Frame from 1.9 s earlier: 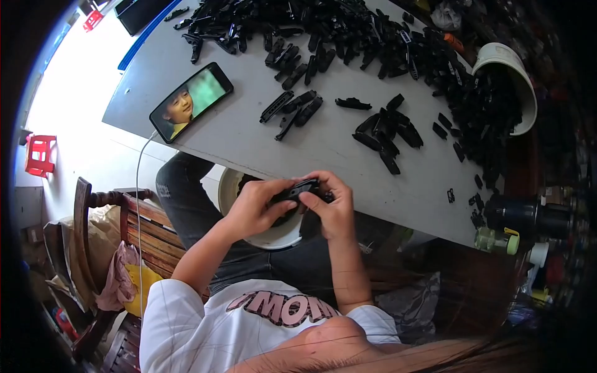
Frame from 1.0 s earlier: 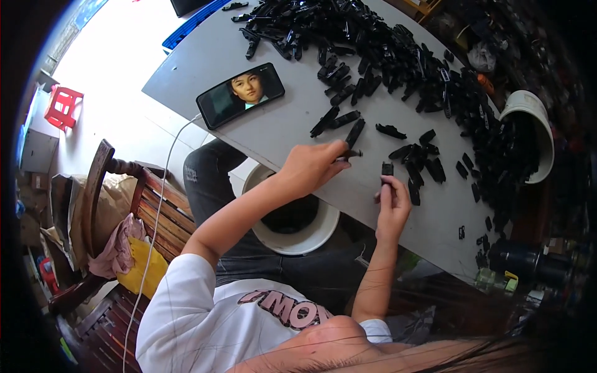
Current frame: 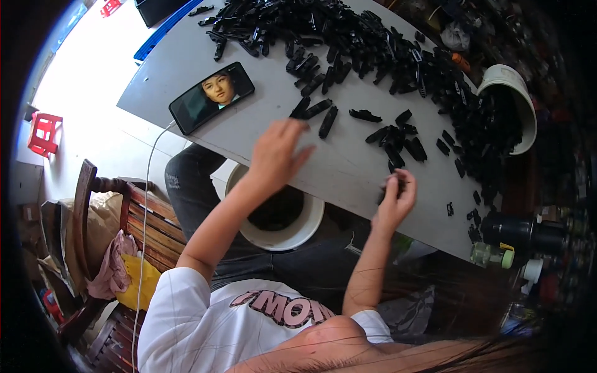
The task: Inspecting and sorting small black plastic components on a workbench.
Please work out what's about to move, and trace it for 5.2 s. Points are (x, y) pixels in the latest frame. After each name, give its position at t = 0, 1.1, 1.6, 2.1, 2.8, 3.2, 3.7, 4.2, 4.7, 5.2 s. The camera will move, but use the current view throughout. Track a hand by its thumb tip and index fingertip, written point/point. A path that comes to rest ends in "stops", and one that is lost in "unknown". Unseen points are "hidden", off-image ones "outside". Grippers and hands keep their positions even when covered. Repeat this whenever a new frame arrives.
long black plastic shell: (299, 109) (323, 173) (325, 174) (347, 184) (358, 206) (324, 211) (312, 222) hidden hidden hidden
long black plastic shell: (328, 122) (328, 122) (328, 122) (328, 122) (341, 158) (333, 173) (311, 179) (317, 154) (321, 135) (298, 136)
left hand: (311, 151)/(306, 128) (327, 192)/(326, 171) (325, 190)/(326, 168) (324, 186)/(335, 168) (338, 172)/(333, 152) (333, 189)/(333, 165) (309, 198)/(314, 172) (287, 159)/(299, 145) (309, 133)/(318, 125) (305, 144)/(299, 136)
right hand: (391, 176)/(398, 170) (335, 183)/(340, 175) (336, 184)/(342, 174) (353, 182)/(358, 174) (367, 179)/(371, 166) (337, 183)/(347, 164) (318, 189)/(329, 174) (321, 194)/(321, 185) (363, 123)/(363, 110) (376, 144)/(374, 132)

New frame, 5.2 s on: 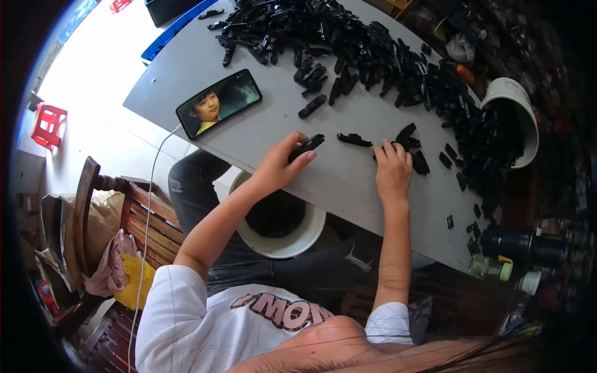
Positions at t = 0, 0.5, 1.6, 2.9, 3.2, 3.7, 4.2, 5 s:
long black plastic shell: (307, 146) (331, 169) hidden hidden hidden hidden hidden hidden
long black plastic shell: (312, 106) (312, 106) (312, 106) (312, 106) (312, 106) (312, 106) (323, 128) (340, 163)
long black plastic shell: (354, 140) (354, 140) (347, 134) (336, 178) (336, 185) (338, 195) (392, 183) (339, 199)
left hand: (312, 155)/(306, 146) (333, 182)/(330, 164) (343, 149)/(341, 137) (333, 196)/(338, 174) (336, 201)/(341, 176) (332, 208)/(338, 191) (299, 109)/(324, 101) (350, 178)/(343, 161)
right hand: (381, 157)/(380, 145) (342, 174)/(342, 165) (399, 146)/(409, 136) (340, 190)/(354, 160) (341, 192)/(355, 165) (342, 196)/(351, 183) (405, 161)/(409, 155) (361, 170)/(358, 166)

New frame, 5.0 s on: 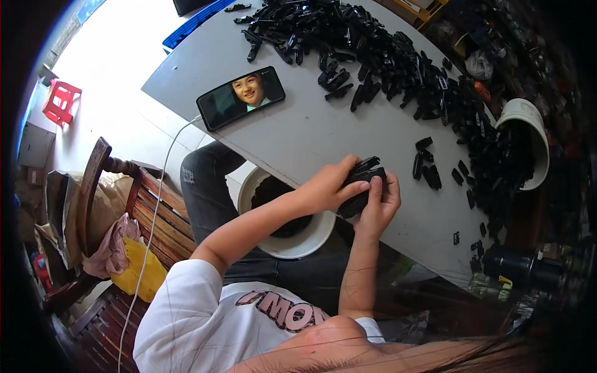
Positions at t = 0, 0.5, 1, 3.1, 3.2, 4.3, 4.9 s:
long black plastic shell: (362, 171) (341, 195) hidden hidden hidden hidden hidden
long black plastic shell: (353, 205) (342, 227) hidden hidden hidden hidden hidden
long black plastic shell: hidden hidden hidden (352, 149) (352, 149) (361, 186) (352, 203)
left hand: (366, 186)/(360, 168) (335, 208)/(346, 189) (367, 99)/(364, 73) (354, 216)/(361, 202) (353, 216)/(360, 203) (360, 204)/(355, 180) (347, 219)/(356, 202)
right hand: (377, 178)/(374, 175) (347, 199)/(353, 183) (341, 215)/(341, 206) (368, 210)/(379, 193) (366, 211)/(377, 194) (367, 202)/(370, 193) (358, 203)/(365, 192)

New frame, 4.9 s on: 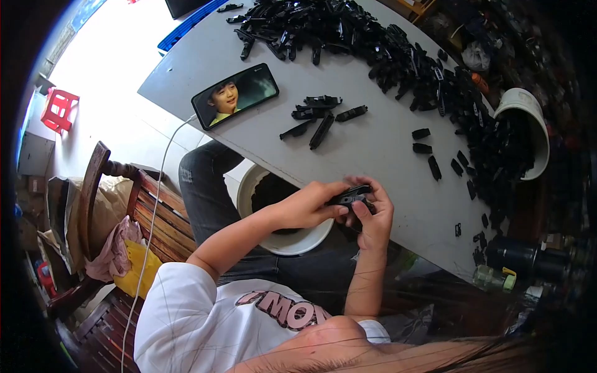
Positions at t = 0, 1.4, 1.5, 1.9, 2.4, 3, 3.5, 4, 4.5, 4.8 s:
long black plastic shell: (350, 195) (338, 213) (336, 217) (315, 239) hidden hidden hidden hidden hidden hidden
long black plastic shell: (321, 131) (340, 173) (337, 177) (309, 200) hidden hidden hidden hidden hidden hidden
long black plastic shell: (297, 130) (297, 130) (297, 130) (297, 130) (297, 130) (324, 177) (340, 178) (351, 191) hidden hidden
short black plastic cover: (423, 148) (423, 148) (423, 148) (423, 148) (423, 148) (361, 173) (349, 192) (358, 194) hidden hidden
short black plastic cover: (421, 133) (421, 133) (421, 133) (421, 133) (421, 133) (421, 133) (421, 133) (421, 133) (420, 135) (404, 143)
short black plastic cover: (435, 168) (353, 181) (352, 187) (315, 205) hidden hidden hidden hidden hidden hidden
left hand: (346, 212)/(354, 194) (339, 185)/(341, 165) (334, 191)/(339, 171) (307, 214)/(315, 193) (299, 163)/(292, 147) (324, 186)/(323, 171) (337, 195)/(336, 176) (345, 207)/(350, 190) (317, 125)/(310, 105) (321, 122)/(314, 107)
right hand: (357, 195)/(363, 184) (344, 184)/(353, 169) (342, 185)/(355, 166) (312, 210)/(321, 187) (379, 182)/(379, 175) (362, 181)/(368, 164) (344, 195)/(347, 185) (352, 195)/(361, 175) (423, 143)/(426, 130) (403, 150)/(411, 142)

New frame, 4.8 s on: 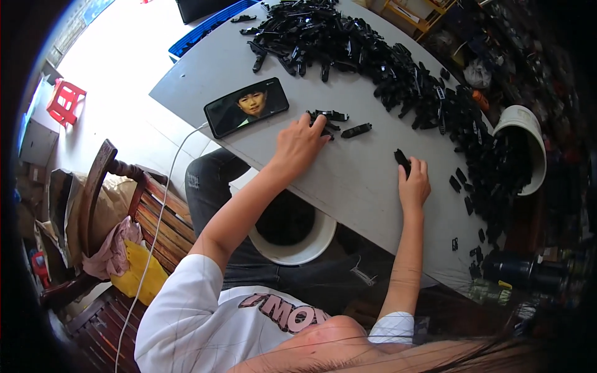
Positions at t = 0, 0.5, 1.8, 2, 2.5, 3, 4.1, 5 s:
long black plastic shell: (323, 133) (315, 147) (380, 209) (446, 200) (413, 205) (335, 217) hidden hidden
long black plastic shell: hidden (320, 120) (320, 120) (328, 122) (325, 145) (330, 179) hidden hidden
long black plastic shell: (331, 116) (331, 116) (331, 116) (331, 116) (331, 116) (331, 116) (384, 125) hidden
short black plastic cover: (402, 159) (388, 181) hidden hidden hidden hidden hidden hidden
bunch of black plastic parts: hidden hidden hidden hidden hidden hidden (430, 112) (414, 120)
left hand: (325, 137)/(318, 122) (317, 156)/(316, 140) (332, 192)/(341, 173) (326, 141)/(324, 122) (319, 155)/(321, 144) (331, 195)/(332, 178) (381, 135)/(395, 105) (405, 139)/(415, 114)
right hand: (401, 166)/(409, 158) (387, 191)/(393, 182) (385, 200)/(384, 203) (450, 186)/(450, 188) (412, 177)/(415, 170) (338, 186)/(351, 168) (456, 160)/(465, 158) (425, 127)/(437, 118)

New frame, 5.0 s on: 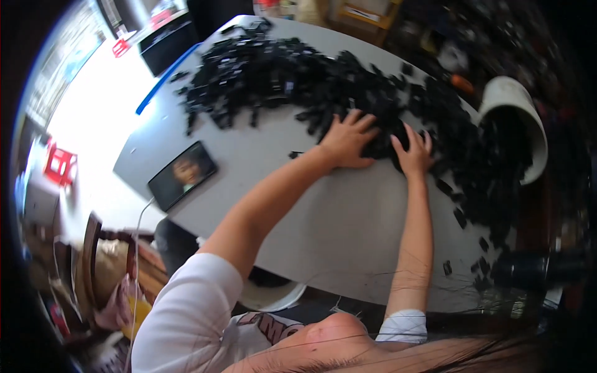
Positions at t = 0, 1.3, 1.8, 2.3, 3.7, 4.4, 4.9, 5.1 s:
long black plastic shell: hidden (233, 218) (241, 222) (246, 252) (300, 282) hidden hidden hidden
long black plastic shell: (293, 172) (293, 172) (293, 172) (293, 172) (293, 172) (251, 233) (284, 257) (283, 257)
bunch of black plastic parts: (373, 135) (304, 191) stops
left hand: (366, 161)/(373, 128) (209, 216)/(215, 206) (233, 226)/(236, 210) (254, 263)/(250, 241) (248, 238)/(254, 219) (248, 243)/(252, 231) (280, 281)/(277, 256) (278, 283)/(280, 257)
right hand: (391, 138)/(403, 124) (352, 232)/(352, 224) (369, 238)/(364, 222) (353, 237)/(360, 229) (311, 273)/(316, 264) (358, 231)/(354, 219) (284, 277)/(293, 267) (278, 277)/(294, 261)

